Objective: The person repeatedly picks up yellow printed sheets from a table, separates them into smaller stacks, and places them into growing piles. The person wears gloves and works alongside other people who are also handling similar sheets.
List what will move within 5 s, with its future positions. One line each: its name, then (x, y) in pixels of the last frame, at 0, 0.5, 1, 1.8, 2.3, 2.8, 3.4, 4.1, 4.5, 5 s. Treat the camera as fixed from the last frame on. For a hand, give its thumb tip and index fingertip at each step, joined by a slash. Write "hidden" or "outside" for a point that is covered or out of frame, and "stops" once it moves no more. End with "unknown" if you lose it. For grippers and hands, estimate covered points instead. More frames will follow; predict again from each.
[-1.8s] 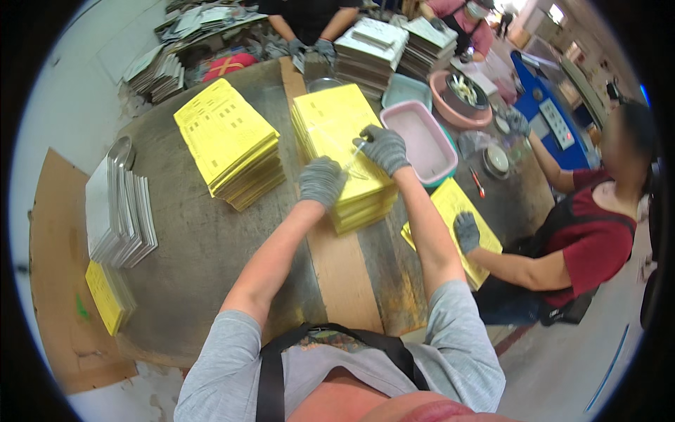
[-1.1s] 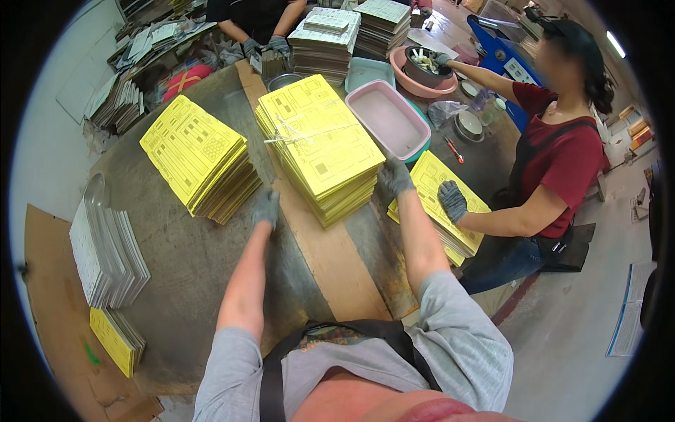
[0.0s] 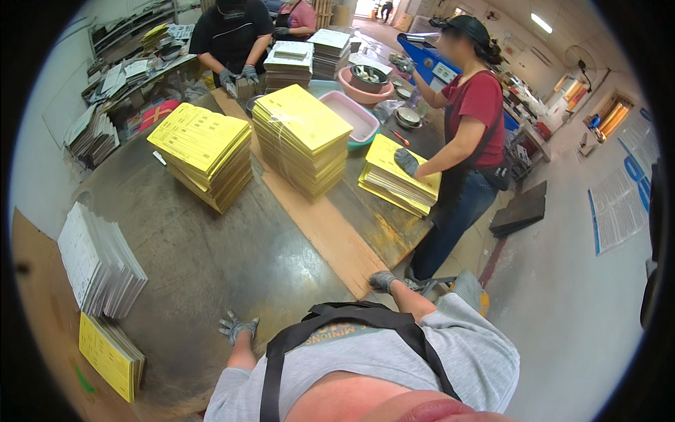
small stack of yellow printed sheets: (401, 171) (401, 171) (401, 171) (401, 171) (401, 171) (401, 171) (401, 171) (359, 244) (348, 246) (278, 277)
small white pointed tool: hidden hidden hidden (352, 213) (338, 207) (326, 286) (348, 276) (409, 227) (387, 251) (333, 269)
red plastic stool: hidden hidden (307, 413) (297, 400) hidden hidden hidden hidden hidden (301, 360)
right hand: (369, 280)/(368, 282) (393, 267)/(394, 269) (352, 233)/(362, 216) (266, 359)/(261, 355) (342, 215)/(343, 204) (336, 292)/(336, 292) (341, 278)/(337, 278) (406, 229)/(407, 222) (383, 255)/(387, 256) (330, 273)/(332, 270)

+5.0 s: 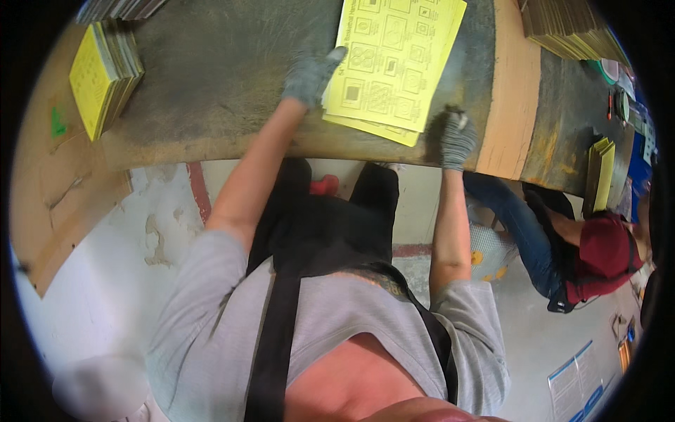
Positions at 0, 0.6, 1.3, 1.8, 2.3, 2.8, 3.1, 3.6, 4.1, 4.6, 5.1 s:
small stack of yellow printed sheets: (392, 58) (398, 52) (398, 52) (398, 52) (398, 52) (401, 81) (404, 88) (400, 98) stops
small white pointed tool: (456, 111) (478, 149) (465, 137) (459, 112) (483, 95) (450, 119) (458, 126) (465, 77) (456, 59) stops
red plastic stool: (324, 186) (310, 201) hidden hidden hidden hidden hidden hidden hidden hidden hidden
left hand: (339, 51)/(320, 46) (315, 210)/(312, 212) (354, 146)/(352, 142) (356, 131)/(357, 120) (303, 85)/(303, 57) (374, 104)/(365, 54) (379, 86)/(372, 54) (378, 89)/(354, 47) (377, 78)/(365, 45) stops
right hand: (452, 113)/(454, 110) (467, 134)/(469, 132) (453, 131)/(467, 126) (455, 112)/(465, 113) (468, 90)/(472, 89) (436, 124)/(446, 106) (448, 129)/(451, 113) (454, 75)/(460, 71) (452, 61)/(452, 64) (446, 61)/(447, 59) (455, 67)/(458, 69)

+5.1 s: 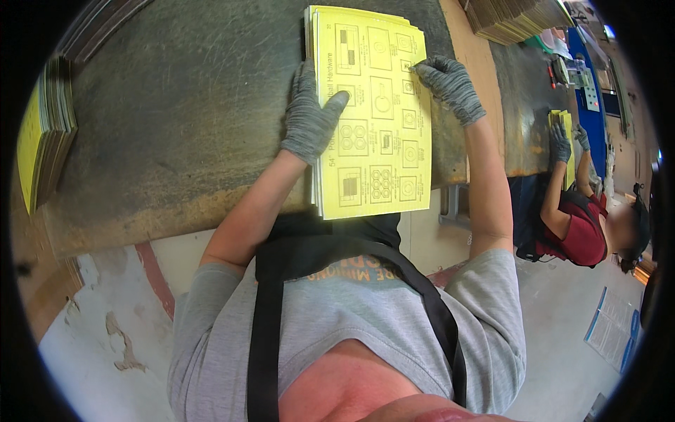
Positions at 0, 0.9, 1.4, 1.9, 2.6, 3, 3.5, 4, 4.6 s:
small white pointed tool: (418, 66) (431, 120) (403, 123) (404, 133) (444, 143) (443, 154) (438, 156) (438, 158) (433, 151)
left hand: (342, 98)/(319, 65) (345, 82)/(324, 52) (349, 78)/(329, 47) (342, 74)/(317, 42) (354, 102)/(324, 61) (328, 102)/(316, 75) (328, 97)/(329, 84) (331, 101)/(313, 71) (317, 93)/(300, 67)
right hand: (416, 70)/(417, 73) (421, 120)/(419, 113) (403, 126)/(406, 124) (410, 138)/(409, 135) (432, 136)/(437, 130) (433, 153)/(437, 142) (427, 155)/(430, 148) (427, 156)/(432, 148) (424, 154)/(428, 144)

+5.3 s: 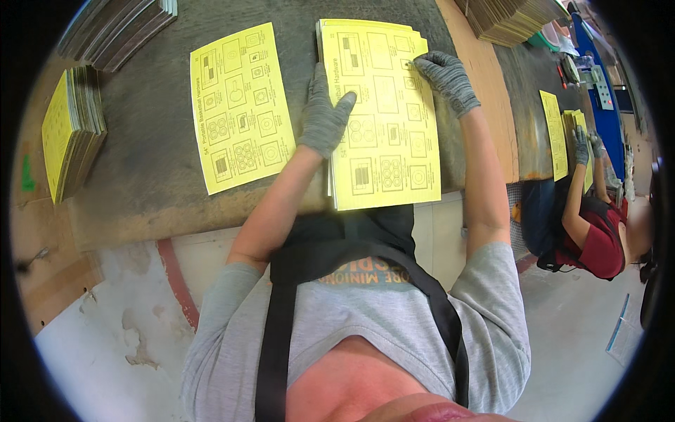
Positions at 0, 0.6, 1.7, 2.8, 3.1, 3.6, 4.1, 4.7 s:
small white pointed tool: (416, 62) hidden (437, 82) (411, 123) (408, 123) (410, 133) (425, 133) (443, 135)
left hand: (352, 97)/(322, 68) (353, 99)/(329, 69) (354, 90)/(332, 61) (348, 84)/(321, 52) (348, 83)/(321, 50) (348, 84)/(321, 52) (350, 85)/(322, 56) (366, 106)/(332, 71)
right hand: (416, 61)/(417, 63) (399, 67)/(405, 67) (426, 80)/(430, 78) (413, 128)/(414, 128) (405, 121)/(408, 120) (413, 136)/(413, 136) (402, 138)/(401, 133) (436, 136)/(441, 130)

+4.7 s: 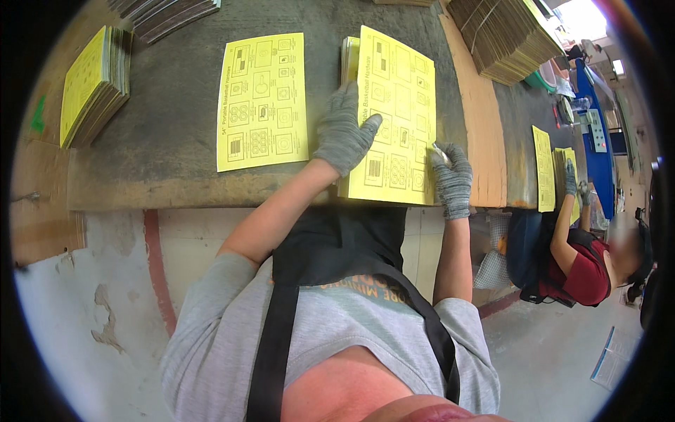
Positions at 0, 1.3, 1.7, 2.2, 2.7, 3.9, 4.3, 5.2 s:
small stack of yellow printed sheets: (382, 121) (388, 123) (384, 119) (380, 114) (385, 115) (389, 109) stops
small white pointed tool: (440, 153) hidden (438, 104) (437, 124) (435, 146) (443, 145) (435, 147) (443, 145)
yellow printed sheet: (393, 116) (245, 87) stops
left hand: (376, 116)/(351, 83) (360, 108)/(345, 80) (358, 98)/(348, 75) (353, 88)/(344, 70) (349, 99)/(345, 84) (360, 106)/(345, 82) (342, 97)/(337, 87) outside
right hand: (434, 154)/(438, 149) (432, 89)/(433, 93) (438, 103)/(436, 105) (428, 96)/(426, 97) (449, 127)/(444, 122) (455, 127)/(445, 121) (451, 130)/(441, 123) (459, 131)/(450, 130)

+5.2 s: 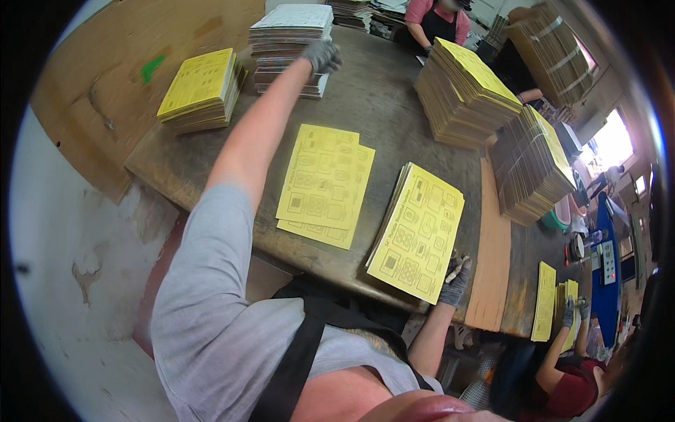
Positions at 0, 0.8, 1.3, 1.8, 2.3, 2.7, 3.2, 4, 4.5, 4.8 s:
left hand: (339, 47)/(340, 53) (395, 213)/(393, 197) (392, 209)/(393, 194) (390, 207)/(391, 197) (388, 203)/(391, 194) (393, 198)/(392, 188) (395, 203)/(398, 190) (396, 206)/(398, 192) (394, 200)/(395, 190) (394, 211)/(395, 197)
right hand: (471, 261)/(464, 259) (467, 261)/(460, 256) (467, 260)/(459, 256) (464, 260)/(457, 251) (463, 259)/(457, 252) (462, 254)/(456, 249) (459, 252)/(454, 249) (464, 257)/(455, 249) (463, 254)/(455, 248) (465, 252)/(456, 243)

